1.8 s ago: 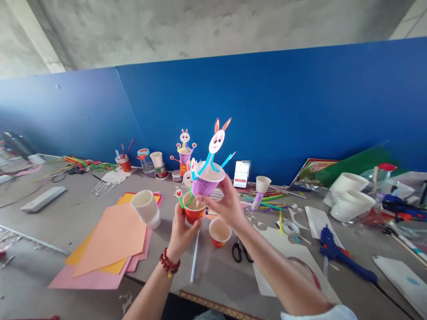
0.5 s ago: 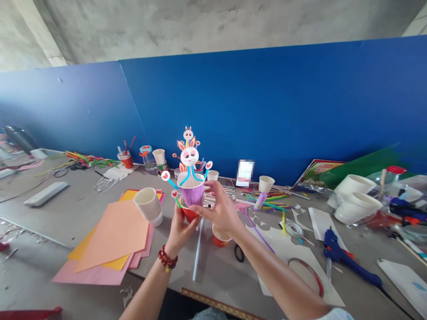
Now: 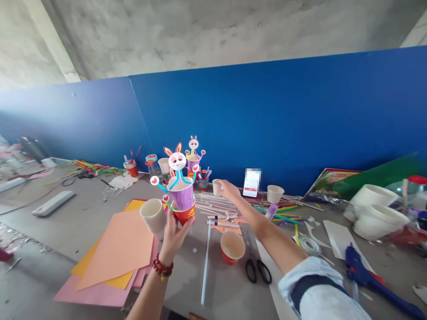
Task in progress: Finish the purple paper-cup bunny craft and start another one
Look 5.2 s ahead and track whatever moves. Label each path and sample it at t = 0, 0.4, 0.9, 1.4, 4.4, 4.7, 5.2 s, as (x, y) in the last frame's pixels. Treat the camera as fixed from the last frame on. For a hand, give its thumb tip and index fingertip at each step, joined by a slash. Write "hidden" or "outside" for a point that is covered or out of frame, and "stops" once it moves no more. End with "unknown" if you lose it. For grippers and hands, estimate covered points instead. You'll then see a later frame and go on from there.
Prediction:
purple paper cup with bunny figure: (181, 193) (175, 181) (183, 181) (190, 190) (184, 185) stops
red paper cup with green-armed figure: (185, 213) (180, 200) (187, 196) (190, 205) (187, 201) stops
small white cup: (217, 187) (193, 210) (192, 216) stops
large white paper cup: (153, 216) (153, 216) (153, 216) (153, 216) (159, 204) (161, 196) (162, 194)
left hand: (191, 217)/(182, 206) (187, 201)/(178, 195) (194, 199)/(184, 192) (196, 206)/(188, 198) (169, 217)/(160, 208) (173, 208)/(164, 203) (174, 205)/(165, 200)
right hand: (217, 186)/(218, 182) (198, 211)/(197, 213) (200, 216)/(195, 198) (194, 212)/(192, 202) (192, 212)/(194, 195) (201, 216)/(202, 196) (206, 216)/(207, 194)

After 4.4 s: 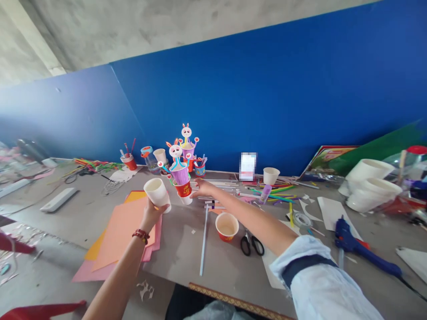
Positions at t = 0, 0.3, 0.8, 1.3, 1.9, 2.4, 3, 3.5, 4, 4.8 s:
large white paper cup: (157, 193) (159, 186) (160, 184) (161, 182) (167, 180) (168, 179) hidden hidden hidden hidden
left hand: (168, 204)/(159, 197) (171, 196)/(163, 192) (172, 194)/(164, 189) (175, 191)/(167, 184) (177, 193)/(171, 186) (180, 192)/(176, 184) (162, 197)/(159, 190) (230, 239)/(225, 208) (230, 241)/(230, 215) (228, 241)/(226, 215)
right hand: (190, 198)/(190, 183) (198, 201)/(198, 183) (203, 201)/(203, 181) (181, 194)/(183, 178) (180, 199)/(184, 183) (176, 203)/(184, 185) (190, 201)/(193, 180) (249, 232)/(244, 225) (247, 252)/(241, 238) (254, 244)/(248, 233)

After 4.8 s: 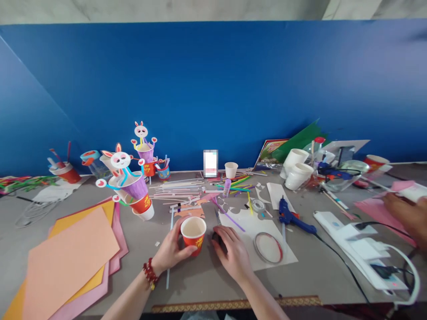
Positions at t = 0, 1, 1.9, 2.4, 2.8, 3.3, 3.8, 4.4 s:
light blue straw: (171, 233) (170, 248) (168, 244) (165, 252) (165, 257) hidden hidden hidden
purple straw with fringed end: (229, 217) (229, 221) (220, 217) (210, 214) (208, 221) (199, 263) (209, 289) (198, 274)
left hand: (194, 244)/(191, 218) (171, 223)/(172, 214) (175, 224)/(175, 215) (178, 223)/(178, 218) (179, 224)/(185, 220) (204, 232)/(208, 236) (204, 242)/(213, 243) (200, 241)/(206, 242)
right hand: (218, 240)/(212, 231) (233, 223)/(229, 220) (226, 212)/(225, 211) (223, 213)/(220, 210) (221, 217)/(218, 216) (217, 231)/(210, 226) (224, 240)/(221, 243) (248, 221)/(247, 222)

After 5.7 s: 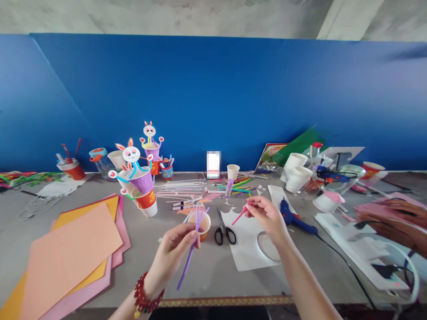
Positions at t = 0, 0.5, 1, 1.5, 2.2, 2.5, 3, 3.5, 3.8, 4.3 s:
purple straw with fringed end: (191, 249) (194, 255) (201, 256) (203, 247) (207, 250) (205, 249) (210, 250) (207, 254) (204, 250) (189, 233)
short pink straw piece: (240, 216) (242, 217) (231, 199) (238, 204) (232, 198) (234, 202) hidden hidden hidden hidden
left hand: (197, 229)/(203, 235) (203, 234)/(207, 236) (210, 238)/(215, 240) (209, 237)/(212, 242) (213, 240)/(216, 245) (209, 239)/(214, 244) (214, 242)/(218, 248) (212, 233)/(215, 240) (210, 232)/(210, 238) (192, 215)/(195, 218)
right hand: (247, 204)/(247, 202) (240, 216)/(235, 216) (237, 200)/(234, 198) (244, 208)/(244, 203) (238, 201)/(235, 200) (243, 206)/(240, 207) (254, 190)/(257, 183) (235, 234)/(235, 235) (223, 235)/(230, 235) (244, 208)/(245, 210)

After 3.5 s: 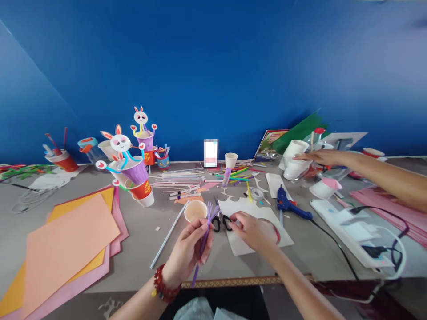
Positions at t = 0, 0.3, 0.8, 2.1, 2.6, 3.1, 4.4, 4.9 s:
purple straw with fringed end: (204, 243) (200, 239) (184, 224) (181, 213) (180, 210) (180, 210) (183, 213) (196, 207)
teal straw: hidden hidden hidden (242, 168) (239, 158) (247, 162) hidden hidden
plain purple straw: hidden hidden hidden hidden hidden hidden (260, 157) (225, 225)
left hand: (208, 223)/(212, 229) (206, 222)/(207, 227) (187, 206)/(191, 208) (187, 199)/(188, 204) (187, 196)/(187, 201) (186, 195)/(187, 201) (187, 200)/(190, 203) (206, 199)/(211, 200)
right hand: (232, 222)/(232, 222) (221, 222)/(228, 222) (242, 196)/(242, 198) (246, 173)/(247, 174) (247, 165)/(246, 165) (251, 165)/(247, 164) (256, 156)/(255, 159) (217, 215)/(218, 210)

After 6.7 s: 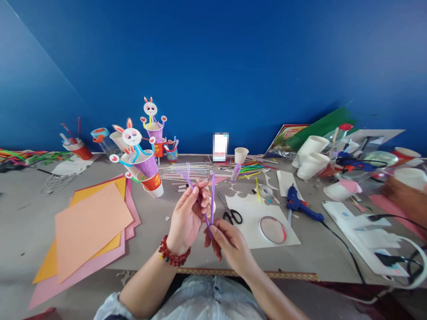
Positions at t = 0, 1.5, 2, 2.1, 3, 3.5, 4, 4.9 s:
purple straw with fringed end: (198, 200) (204, 201) (204, 202) (204, 202) (200, 226) (192, 246) (199, 239) (199, 241)
black-handled scissors: (230, 212) (230, 212) (230, 212) (230, 212) (230, 212) (232, 212) (244, 234) (245, 240)
plain purple straw: (213, 200) (208, 204) (208, 202) (208, 202) (205, 223) (196, 239) (204, 233) (204, 235)
left hand: (202, 188)/(206, 185) (211, 207)/(219, 205) (211, 208)/(217, 208) (212, 207)/(218, 207) (208, 225)/(212, 232) (211, 218)/(216, 226) (223, 217)/(225, 227) (226, 220)/(227, 231)
right hand: (211, 226)/(208, 238) (215, 227)/(207, 241) (212, 230)/(210, 243) (212, 230)/(211, 244) (230, 219)/(232, 224) (236, 216)/(239, 216) (251, 248)/(243, 239) (248, 254)/(247, 246)

